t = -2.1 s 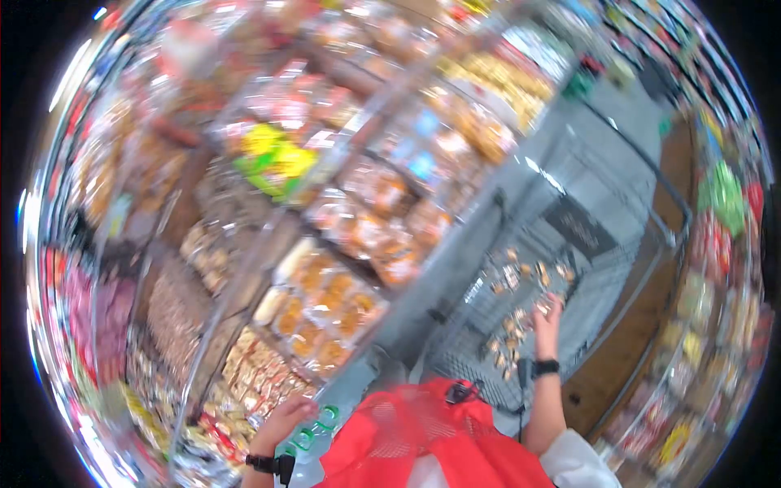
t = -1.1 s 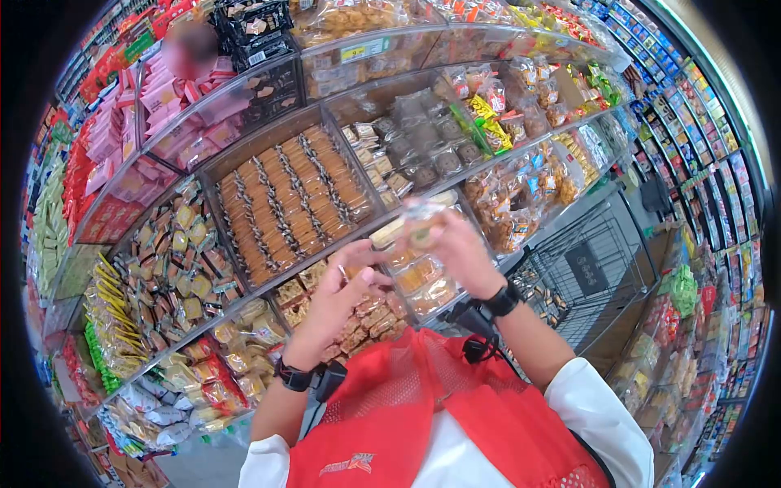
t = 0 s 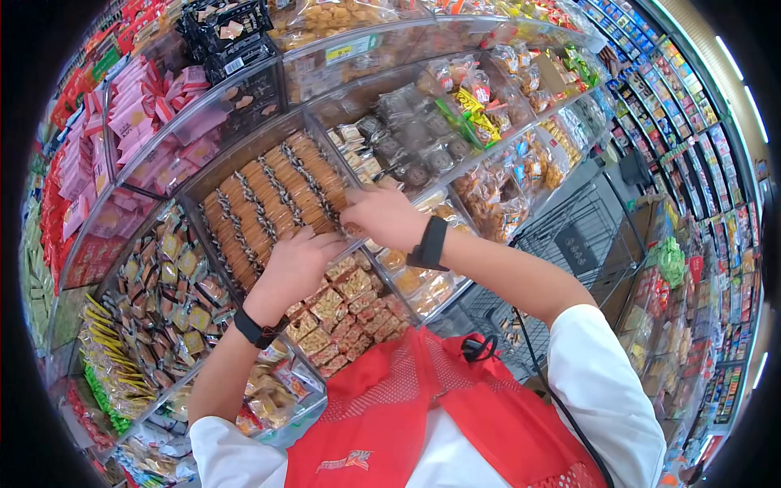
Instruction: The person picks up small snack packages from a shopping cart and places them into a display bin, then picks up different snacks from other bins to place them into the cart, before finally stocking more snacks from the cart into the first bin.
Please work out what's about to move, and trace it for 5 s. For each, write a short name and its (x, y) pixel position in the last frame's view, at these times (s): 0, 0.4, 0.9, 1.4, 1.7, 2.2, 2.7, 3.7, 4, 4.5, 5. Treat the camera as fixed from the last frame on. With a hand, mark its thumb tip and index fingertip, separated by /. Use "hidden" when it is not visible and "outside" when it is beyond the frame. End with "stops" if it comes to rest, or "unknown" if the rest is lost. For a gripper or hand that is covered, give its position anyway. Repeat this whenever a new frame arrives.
single small wrapped brown cake: hidden hidden hidden (306, 254) (287, 265) (282, 255) (231, 241) (196, 194) (202, 192) (202, 192) (245, 189)
left hand: (321, 262)/(342, 244) (309, 276)/(331, 251) (313, 285)/(332, 256) (313, 278)/(315, 247) (295, 268)/(286, 250) (284, 272)/(268, 253) (242, 263)/(221, 247) (292, 287)/(261, 264) (293, 288)/(264, 264) (294, 287)/(267, 261) (298, 284)/(277, 257)
right hand: (360, 233)/(357, 225) (367, 238)/(360, 226) (367, 226)/(362, 221) (359, 220)/(363, 219) (330, 254)/(319, 238) (297, 263)/(298, 243) (242, 229)/(239, 218) (211, 195)/(204, 192) (225, 191)/(219, 184) (216, 191)/(218, 191) (510, 223)/(493, 226)

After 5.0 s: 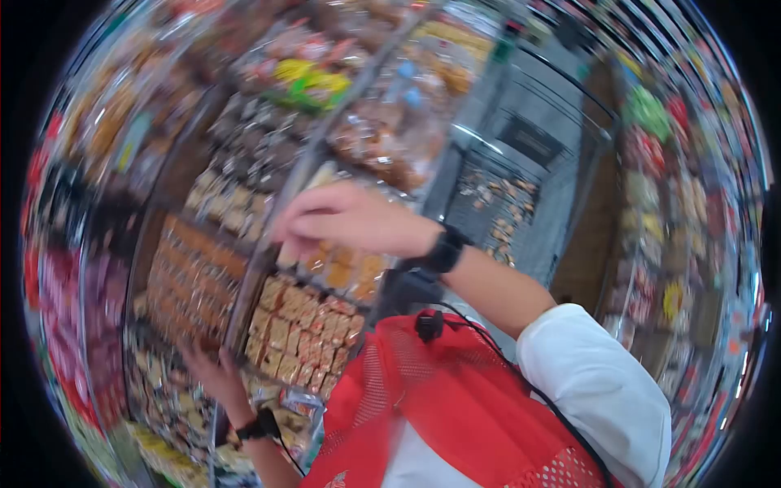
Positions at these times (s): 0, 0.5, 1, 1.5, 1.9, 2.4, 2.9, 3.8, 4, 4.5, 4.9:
second bunch of small wrapped brown cakes: hidden hidden hidden (513, 212) (504, 217) (503, 216) (498, 215) (501, 228) (502, 225) (499, 225) (548, 190)
left hand: (219, 347)/(193, 336) (474, 198)/(478, 169) (488, 155)/(485, 139) (486, 156)/(485, 141) (486, 157)/(486, 142) (486, 157)/(486, 143) (486, 157)/(487, 144) (486, 157)/(486, 144) (486, 156)/(486, 143) (486, 156)/(487, 143) (494, 156)/(488, 139)
right hand: (300, 226)/(287, 238) (527, 242)/(526, 242) (517, 207)/(528, 216) (513, 211)/(518, 210) (509, 217)/(512, 211) (504, 215)/(511, 211) (494, 215)/(503, 211) (505, 224)/(508, 216) (503, 227)/(505, 217) (495, 227)/(500, 220) (540, 188)/(545, 184)

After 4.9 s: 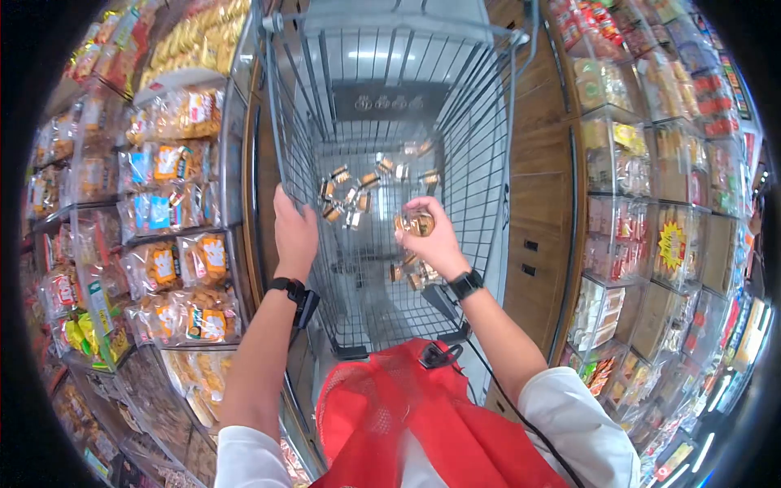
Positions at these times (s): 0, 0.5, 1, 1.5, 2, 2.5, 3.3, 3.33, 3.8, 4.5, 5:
second bunch of small wrapped brown cakes: (415, 223) (266, 425) outside outside outside outside outside outside outside outside (175, 487)
left hand: (304, 206)/(280, 185) (289, 463)/(225, 382) outside outside outside outside outside outside outside stops
right hand: (397, 234)/(408, 209) (275, 463)/(236, 446) outside outside outside outside outside outside outside outside outside

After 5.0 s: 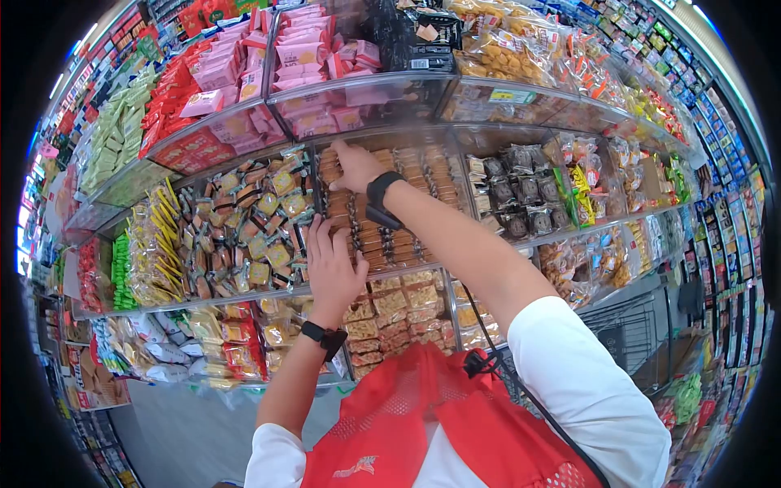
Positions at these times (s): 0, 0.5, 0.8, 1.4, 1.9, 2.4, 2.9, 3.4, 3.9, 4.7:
third bunch of small wrapped brown cakes: hidden hidden hidden hidden hidden hidden hidden (584, 373) (572, 365) (575, 353)
left hand: (355, 253)/(347, 231) (355, 254)/(346, 232) (356, 255)/(345, 231) (356, 255)/(348, 234) (397, 259)/(400, 245) (585, 351)/(601, 342) (579, 333)/(588, 320) (577, 336)/(585, 324) stops
right hand: (334, 186)/(335, 151) (335, 180)/(343, 150) (339, 182)/(345, 150) (380, 189)/(380, 165) (588, 375)/(585, 373) (565, 392)/(570, 392) (568, 379)/(572, 382) (582, 370)/(587, 375) (568, 365)/(576, 363) (572, 357)/(576, 350)

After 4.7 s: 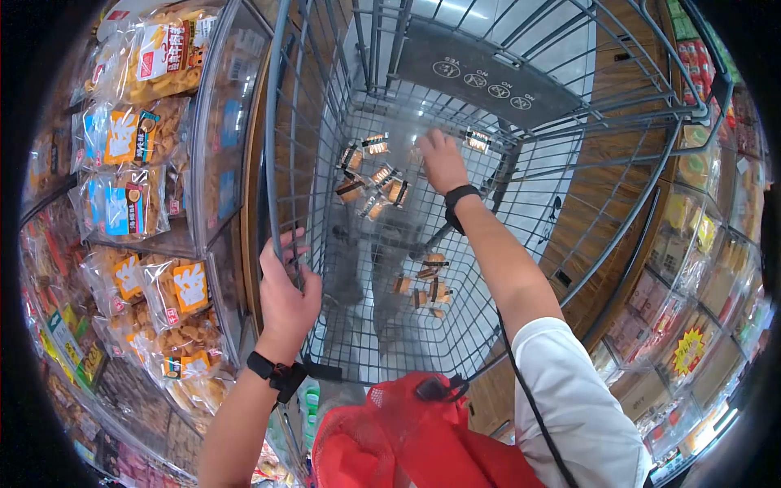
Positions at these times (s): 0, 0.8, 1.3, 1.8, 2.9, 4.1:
third bunch of small wrapped brown cakes: (427, 149) (412, 149) outside outside (169, 487) (161, 470)
left hand: (303, 270)/(288, 235) (305, 268)/(286, 233) (252, 393)/(221, 333) outside outside (169, 477)/(157, 476)
right hand: (431, 161)/(421, 143) (403, 151)/(410, 130) outside/(264, 468) outside outside/(164, 483) (166, 466)/(160, 460)

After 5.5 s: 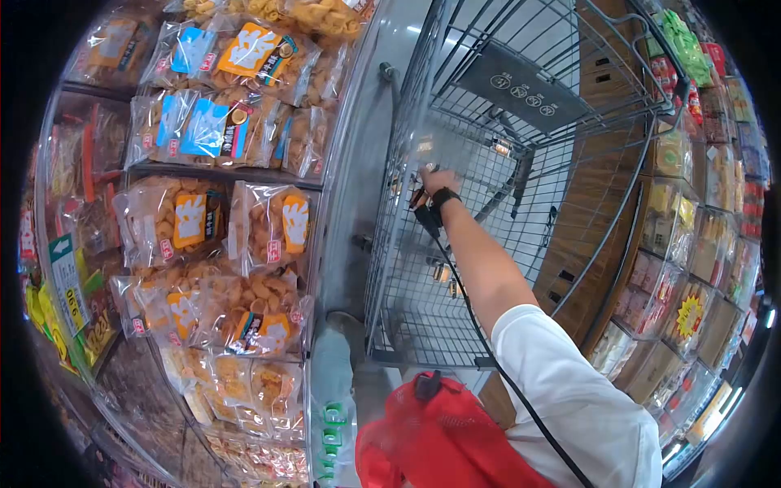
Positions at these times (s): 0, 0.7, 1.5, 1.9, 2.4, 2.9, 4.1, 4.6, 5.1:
fourth bunch of small wrapped brown cakes: hidden (426, 193) (435, 191) (414, 190) (429, 211) (461, 329) outside outside outside

